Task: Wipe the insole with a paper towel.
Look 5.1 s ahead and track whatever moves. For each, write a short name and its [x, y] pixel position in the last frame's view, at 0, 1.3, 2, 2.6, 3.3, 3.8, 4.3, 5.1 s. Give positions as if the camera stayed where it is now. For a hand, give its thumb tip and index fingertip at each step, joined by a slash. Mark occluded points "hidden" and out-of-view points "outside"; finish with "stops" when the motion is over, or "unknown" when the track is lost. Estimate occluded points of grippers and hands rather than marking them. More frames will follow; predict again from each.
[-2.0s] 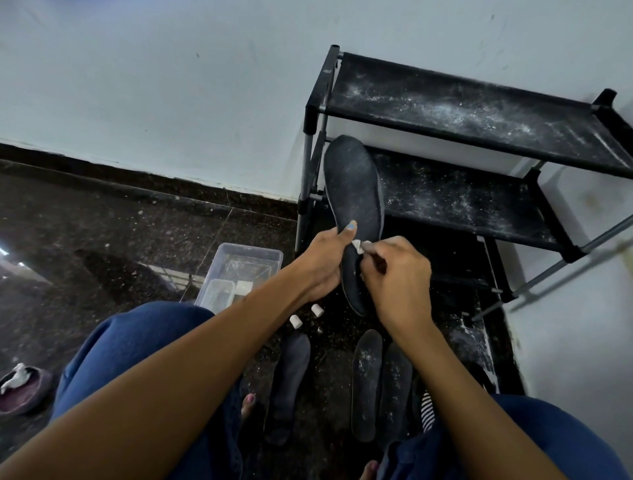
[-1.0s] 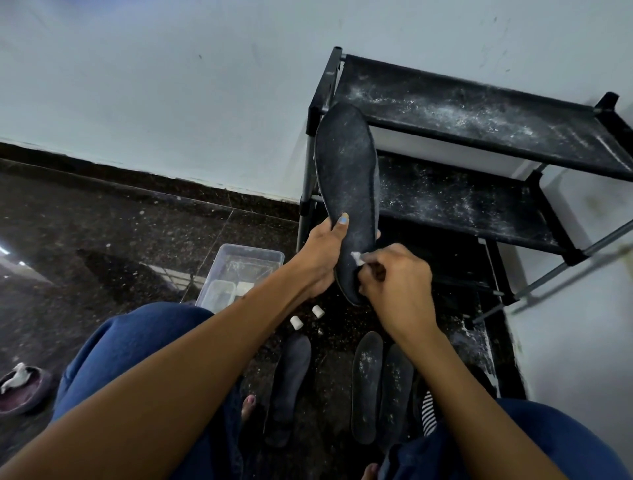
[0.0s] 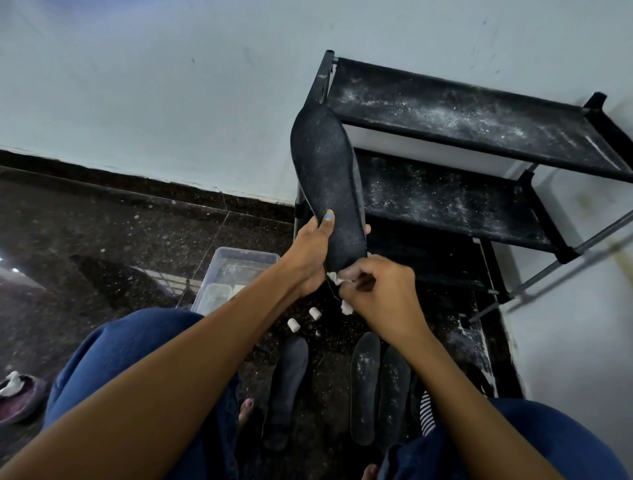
black insole: [334, 196] [350, 206] [353, 228] [363, 241] [364, 280] [352, 318] [349, 319] [339, 315]
crumpled white paper towel: [336, 281] [336, 269] [354, 251] [345, 256] [370, 237] [380, 232] [385, 234] [365, 242]
left hand: [330, 213]/[351, 216] [346, 220]/[364, 228] [351, 261]/[374, 258] [342, 287]/[366, 266] [346, 297]/[376, 277] [344, 301]/[378, 281] [341, 297]/[389, 261] [335, 297]/[380, 266]
right hand: [348, 284]/[340, 279] [345, 273]/[334, 266] [365, 256]/[358, 247] [357, 259]/[349, 249] [382, 242]/[375, 232] [393, 238]/[385, 228] [395, 240]/[389, 229] [378, 245]/[369, 236]

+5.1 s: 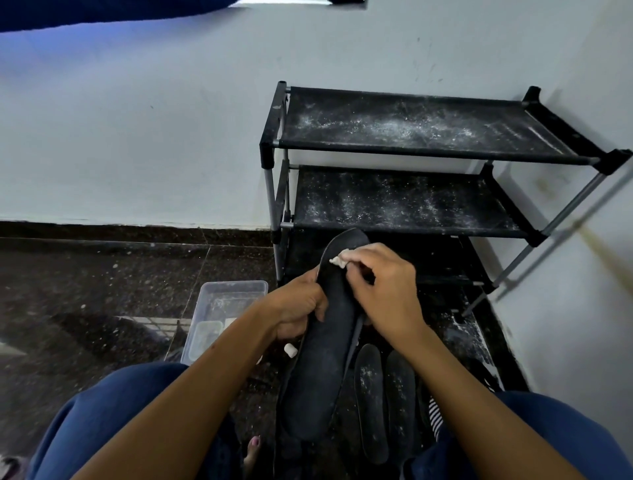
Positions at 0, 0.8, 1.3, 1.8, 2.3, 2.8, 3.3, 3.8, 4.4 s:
black insole: [325, 336] [318, 303] [338, 334] [333, 339] [338, 352] [341, 353] [368, 400] stops
dark grey insole: [371, 403] [371, 403] [371, 403] [371, 403] [371, 403] [371, 403] [371, 343] [377, 354] [446, 328]
crumpled white paper towel: [339, 260] [344, 327] [355, 349] [349, 405] [347, 434] [360, 429] [367, 447] [369, 447] [402, 371]
left hand: [319, 320]/[357, 282] [312, 297]/[324, 277] [334, 351]/[340, 342] [337, 394]/[323, 393] [320, 423]/[312, 427] [321, 425]/[313, 431] [362, 418]/[364, 421] [355, 423]/[352, 427] [380, 359]/[387, 360]
right hand: [351, 261]/[341, 254] [340, 327]/[330, 317] [348, 345]/[353, 347] [342, 389]/[359, 382] [350, 425]/[350, 430] [362, 423]/[365, 417] [368, 421]/[380, 412] [367, 437]/[369, 438] [398, 364]/[405, 360]

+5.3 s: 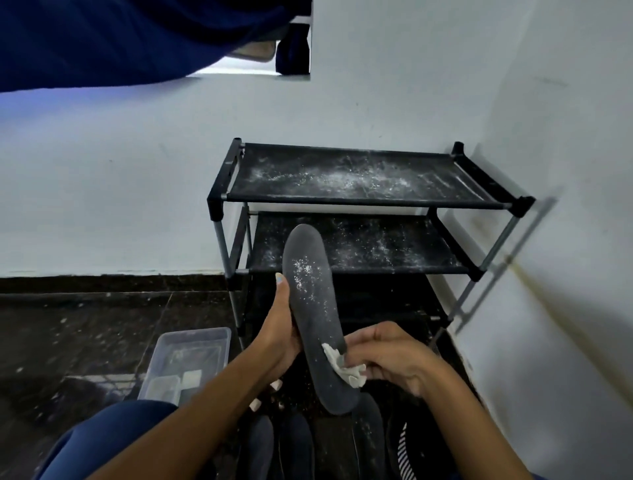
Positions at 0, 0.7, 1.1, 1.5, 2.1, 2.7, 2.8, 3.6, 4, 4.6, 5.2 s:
dark grey insole: [318, 319] [342, 329] [350, 365] [344, 384] [348, 382] [356, 384] [356, 382] [346, 385] [338, 401] [328, 393] [326, 383]
crumpled white paper towel: [345, 367] [401, 321] [377, 289] [342, 307] [349, 296] [341, 296] [344, 294] [352, 292] [363, 288] [337, 303] [309, 323]
left hand: [282, 274]/[324, 291] [312, 277]/[362, 301] [331, 306]/[376, 329] [314, 305]/[363, 323] [322, 299]/[371, 324] [314, 301]/[369, 316] [317, 299]/[371, 315] [320, 302]/[374, 331] [319, 313]/[374, 356] [308, 309]/[360, 341] [299, 308]/[337, 324]
right hand: [341, 368]/[333, 354] [396, 315]/[399, 302] [380, 286]/[382, 276] [350, 310]/[342, 303] [357, 300]/[350, 288] [350, 298]/[343, 286] [355, 296]/[346, 285] [362, 299]/[358, 290] [373, 294]/[367, 284] [347, 308]/[341, 299] [321, 326]/[312, 316]

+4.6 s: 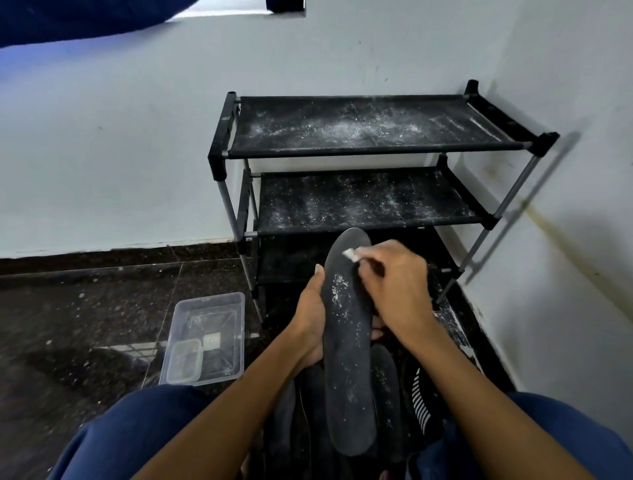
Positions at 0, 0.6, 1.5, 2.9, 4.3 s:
dark grey insole: [348, 341] [344, 333] [340, 328] [329, 309] [330, 323]
crumpled white paper towel: [352, 255] [326, 276] [317, 283] [324, 325] [316, 293]
left hand: [324, 263]/[378, 291] [313, 263]/[354, 276] [301, 257]/[353, 276] [290, 253]/[344, 268] [289, 248]/[348, 270]
right hand: [363, 259]/[356, 251] [338, 279]/[328, 270] [329, 287]/[319, 282] [331, 323]/[321, 322] [321, 300]/[311, 284]

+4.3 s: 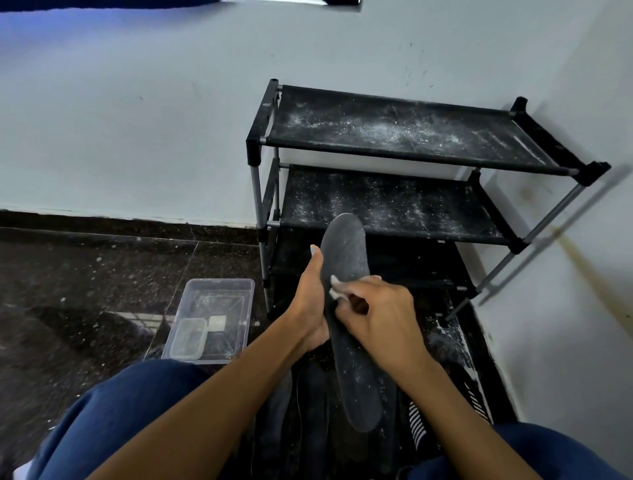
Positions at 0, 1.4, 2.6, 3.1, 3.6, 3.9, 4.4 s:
dark grey insole: [345, 325] [355, 349] [344, 334] [341, 319] [342, 312] [334, 302] [346, 319]
crumpled white paper towel: [336, 292] [383, 263] [352, 286] [351, 281] [359, 278] [345, 296] [340, 276]
left hand: [315, 243]/[371, 274] [341, 265]/[387, 297] [324, 257]/[368, 284] [320, 249]/[363, 274] [316, 247]/[365, 274] [303, 243]/[360, 267] [324, 253]/[375, 280]
right hand: [340, 300]/[332, 282] [386, 254]/[384, 250] [352, 275]/[349, 274] [354, 273]/[353, 275] [360, 270]/[361, 278] [343, 290]/[343, 294] [345, 283]/[340, 264]

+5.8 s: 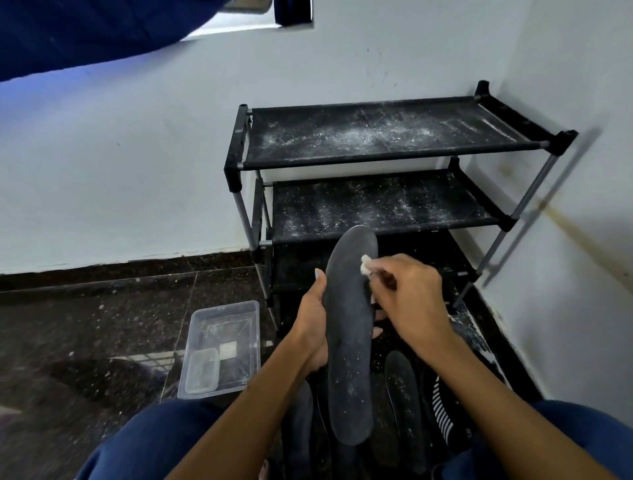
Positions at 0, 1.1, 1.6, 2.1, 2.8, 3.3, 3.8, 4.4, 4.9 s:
dark grey insole: [350, 335] [346, 317] [335, 309] [344, 287] [331, 276] [337, 259] [330, 248] [325, 245] [324, 240]
crumpled white paper towel: [366, 266] [354, 273] [337, 296] [353, 264] [324, 316] [327, 303] [330, 286] [329, 292] [342, 285]
left hand: [321, 268]/[375, 286] [314, 257]/[364, 276] [305, 255]/[365, 275] [312, 252]/[371, 276] [293, 249]/[362, 272] [303, 251]/[366, 281] [304, 249]/[371, 273] [297, 247]/[372, 266] [294, 247]/[370, 271]
right hand: [370, 272]/[364, 265] [354, 277]/[352, 271] [345, 305]/[335, 296] [364, 273]/[358, 260] [335, 321]/[324, 308] [337, 310]/[327, 296] [339, 295]/[333, 281] [337, 302]/[329, 288] [349, 292]/[341, 280]

